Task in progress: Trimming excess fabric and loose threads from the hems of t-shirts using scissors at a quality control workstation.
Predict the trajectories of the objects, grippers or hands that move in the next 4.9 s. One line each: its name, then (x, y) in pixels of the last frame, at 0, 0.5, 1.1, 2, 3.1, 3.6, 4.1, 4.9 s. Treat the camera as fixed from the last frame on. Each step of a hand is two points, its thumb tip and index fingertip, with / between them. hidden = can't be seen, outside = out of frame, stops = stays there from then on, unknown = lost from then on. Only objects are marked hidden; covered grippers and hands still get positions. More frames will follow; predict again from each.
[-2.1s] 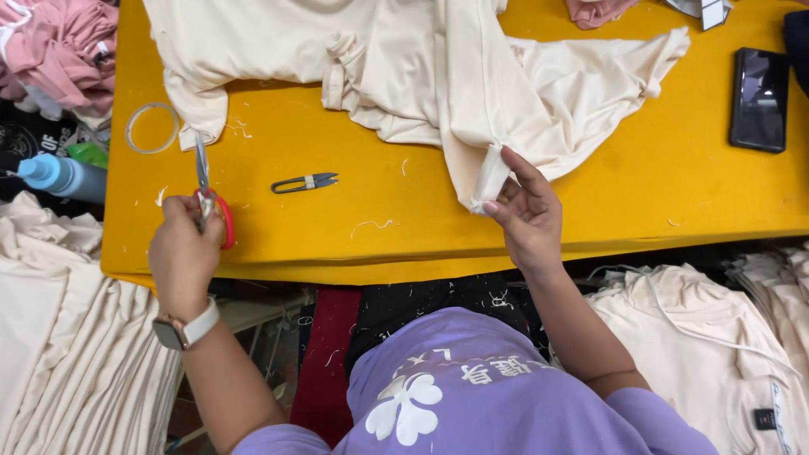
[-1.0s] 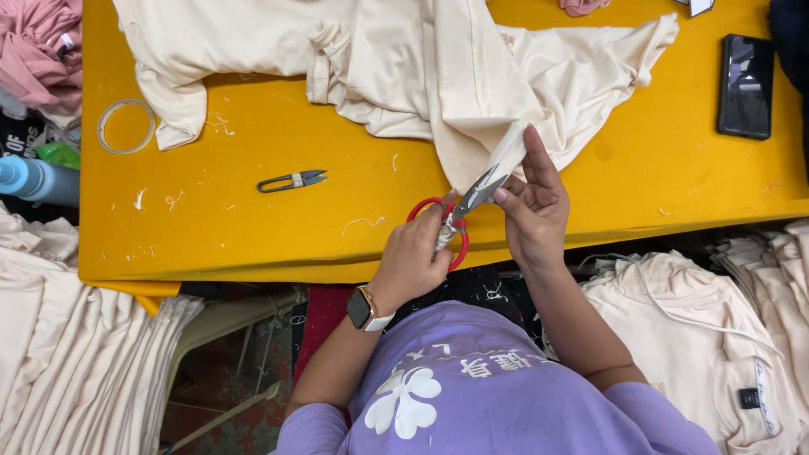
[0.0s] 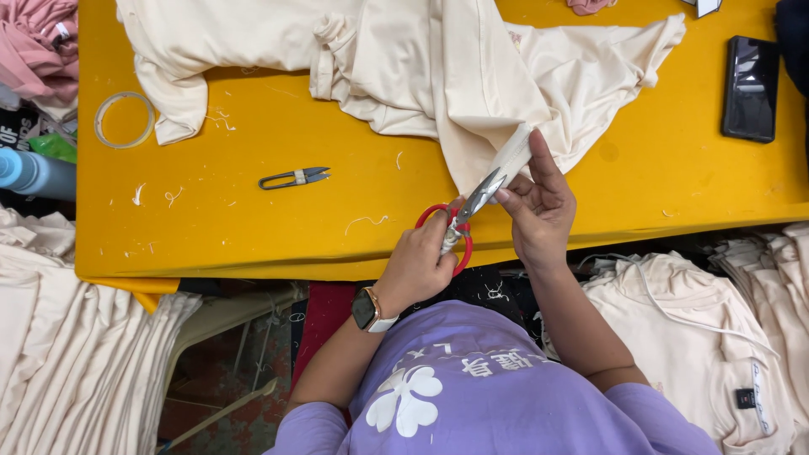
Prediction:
right hand: (495, 193)/(539, 137) (491, 199)/(528, 148) (488, 197)/(519, 148) (503, 190)/(520, 159) (497, 195)/(520, 156) stops

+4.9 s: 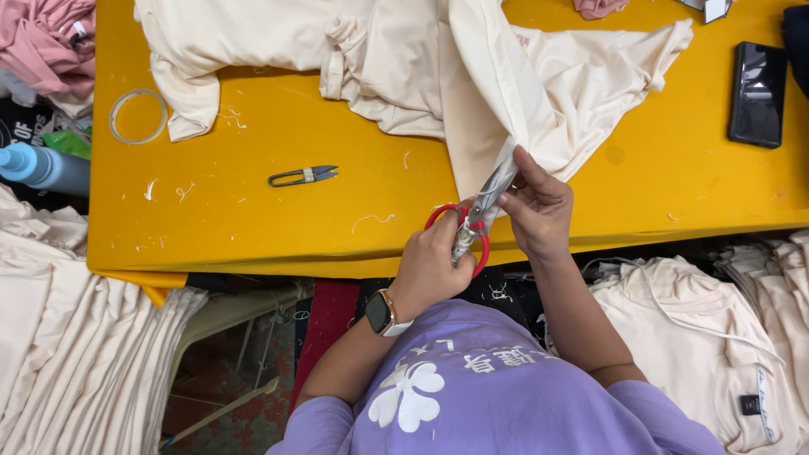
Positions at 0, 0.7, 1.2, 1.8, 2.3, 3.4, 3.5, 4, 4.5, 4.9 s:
red-handled scissors: (475, 214) (479, 210) (480, 209) (437, 190) (425, 212) (448, 219) (448, 218) (451, 217) (455, 215) (459, 211)
cream t-shirt with red logo: (497, 83) (497, 84) (497, 84) (494, 88) (489, 91) stops
left hand: (464, 252)/(466, 227) (466, 252)/(468, 225) (468, 253)/(469, 221) (478, 220)/(452, 189) (452, 235)/(439, 216) (435, 258)/(435, 230) (439, 256)/(440, 229) (437, 256)/(438, 230) (443, 257)/(445, 235) (449, 251)/(452, 227)
right hand: (497, 200)/(522, 156) (502, 198)/(528, 154) (501, 200)/(528, 154) (487, 207)/(499, 165) (465, 197)/(466, 158) (471, 197)/(498, 146) (471, 197)/(498, 147) (480, 189)/(501, 148) (486, 188)/(503, 152) (481, 193)/(503, 145)

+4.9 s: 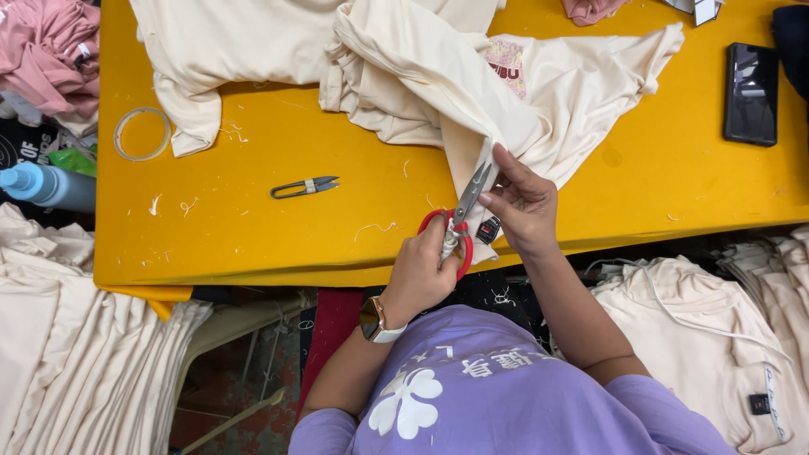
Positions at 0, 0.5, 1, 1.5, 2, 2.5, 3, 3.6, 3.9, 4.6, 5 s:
red-handled scissors: (459, 216) (459, 213) (459, 214) (450, 217) (376, 16) (475, 156) (426, 222) (392, 220) (397, 220) (419, 245) (448, 222)
cream t-shirt with red logo: (487, 102) (486, 102) (486, 103) (485, 102) (490, 114) (515, 105) (499, 111) (506, 117) (489, 116) (499, 113) (498, 113)
left hand: (450, 256)/(452, 233) (456, 252)/(454, 226) (457, 250)/(455, 224) (448, 251)/(452, 229) (416, 36)/(384, 0) (477, 197)/(464, 174) (447, 247)/(427, 231) (421, 243)/(400, 233) (423, 241)/(406, 229) (439, 268)/(425, 252) (448, 252)/(443, 222)
right hand: (480, 198)/(501, 150) (476, 200)/(497, 149) (478, 201)/(498, 151) (475, 201)/(495, 148) (490, 214)/(492, 188) (487, 229)/(486, 198) (535, 129)/(559, 100) (618, 47)/(628, 9) (540, 87)/(544, 60) (493, 177)/(511, 142) (504, 193)/(520, 160)

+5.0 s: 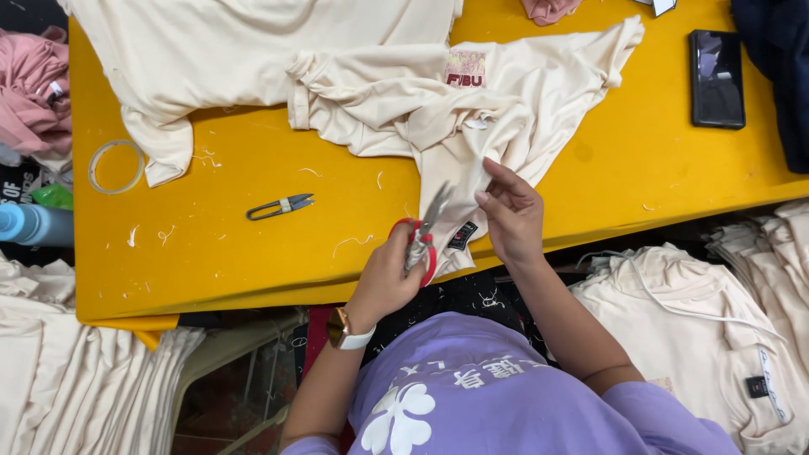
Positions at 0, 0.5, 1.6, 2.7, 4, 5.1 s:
red-handled scissors: (423, 231) (450, 225) (460, 225) (467, 219) (469, 219) (459, 223)
left hand: (426, 261)/(418, 232) (437, 260)/(436, 230) (451, 261)/(450, 231) (462, 262)/(460, 230) (464, 262)/(460, 233) (450, 262)/(450, 230)
right hand: (477, 198)/(490, 164) (483, 206)/(508, 161) (488, 204)/(508, 166) (486, 206)/(508, 163) (488, 203)/(511, 159) (490, 196)/(517, 150)

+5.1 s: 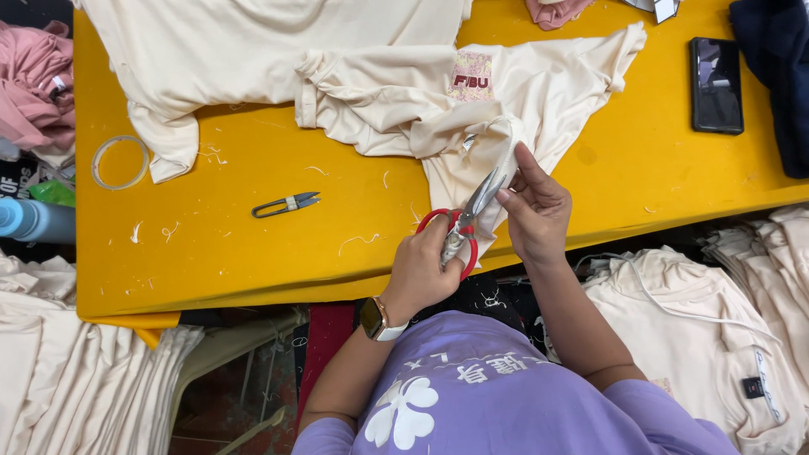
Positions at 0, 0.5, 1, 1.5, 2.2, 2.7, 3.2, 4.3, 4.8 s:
red-handled scissors: (464, 221) (470, 219) (459, 208) (436, 208) (446, 216) (459, 213) (458, 212) hidden hidden
left hand: (454, 260)/(455, 228) (462, 258)/(465, 229) (466, 245)/(460, 219) (471, 230)/(449, 216) (449, 246)/(439, 216) (453, 248)/(450, 215) (457, 245)/(453, 211) unknown

